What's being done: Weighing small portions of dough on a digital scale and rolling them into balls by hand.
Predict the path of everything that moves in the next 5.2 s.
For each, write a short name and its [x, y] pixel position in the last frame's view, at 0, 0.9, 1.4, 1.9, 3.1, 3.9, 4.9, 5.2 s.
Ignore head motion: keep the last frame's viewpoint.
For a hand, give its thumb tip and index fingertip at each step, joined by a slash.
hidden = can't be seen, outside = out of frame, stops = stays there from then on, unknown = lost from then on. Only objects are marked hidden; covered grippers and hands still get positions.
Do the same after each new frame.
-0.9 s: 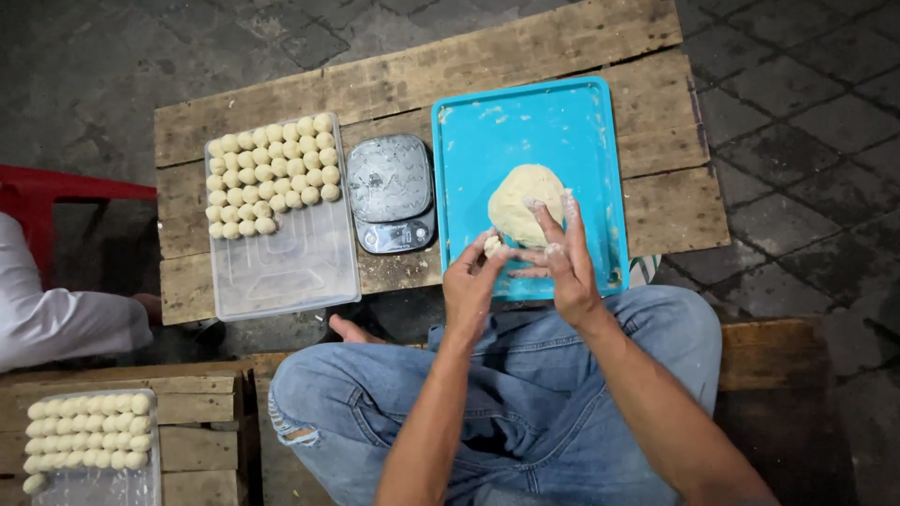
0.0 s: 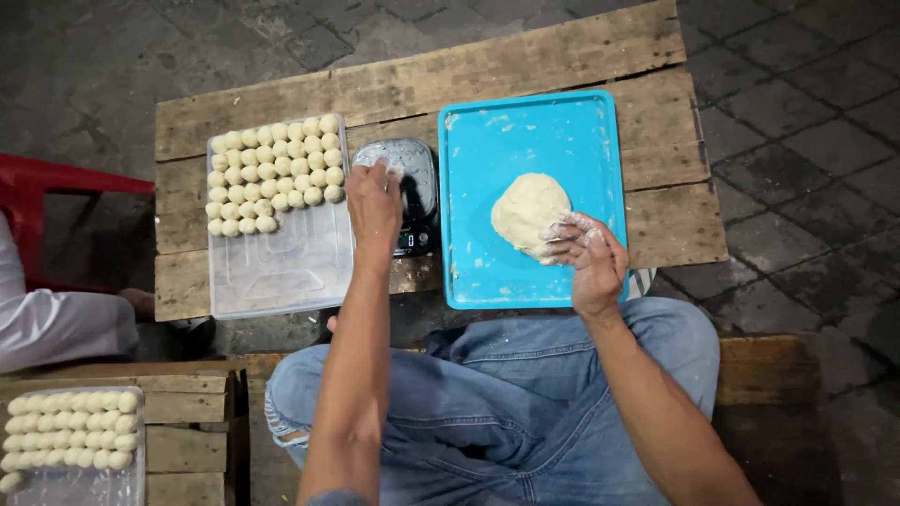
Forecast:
left hand: [394, 180]/[386, 164] [509, 293]/[510, 293] [512, 296]/[515, 294] [520, 300]/[520, 299] [533, 285]/[524, 258] [406, 186]/[399, 181] [479, 288]/[473, 276] [489, 292]/[489, 287]
right hand: [596, 234]/[573, 214] [579, 260]/[582, 236] [549, 261]/[567, 240] [550, 256]/[566, 240] [583, 262]/[551, 266] [586, 227]/[582, 218] [594, 220]/[597, 221] [589, 218]/[595, 220]

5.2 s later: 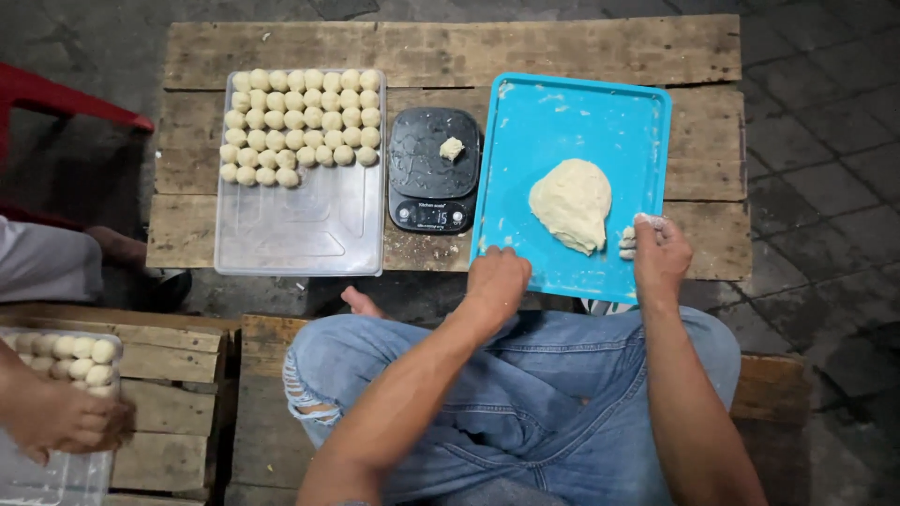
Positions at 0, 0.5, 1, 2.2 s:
small dough piece: [451, 148] [451, 148] [459, 152] [524, 236]
left hand: [514, 281]/[515, 276] [493, 215]/[486, 204] [459, 161]/[446, 150] [531, 193]/[554, 192]
right hand: [633, 220]/[635, 223] [642, 219]/[640, 223] [636, 222]/[632, 224] [527, 264]/[542, 234]

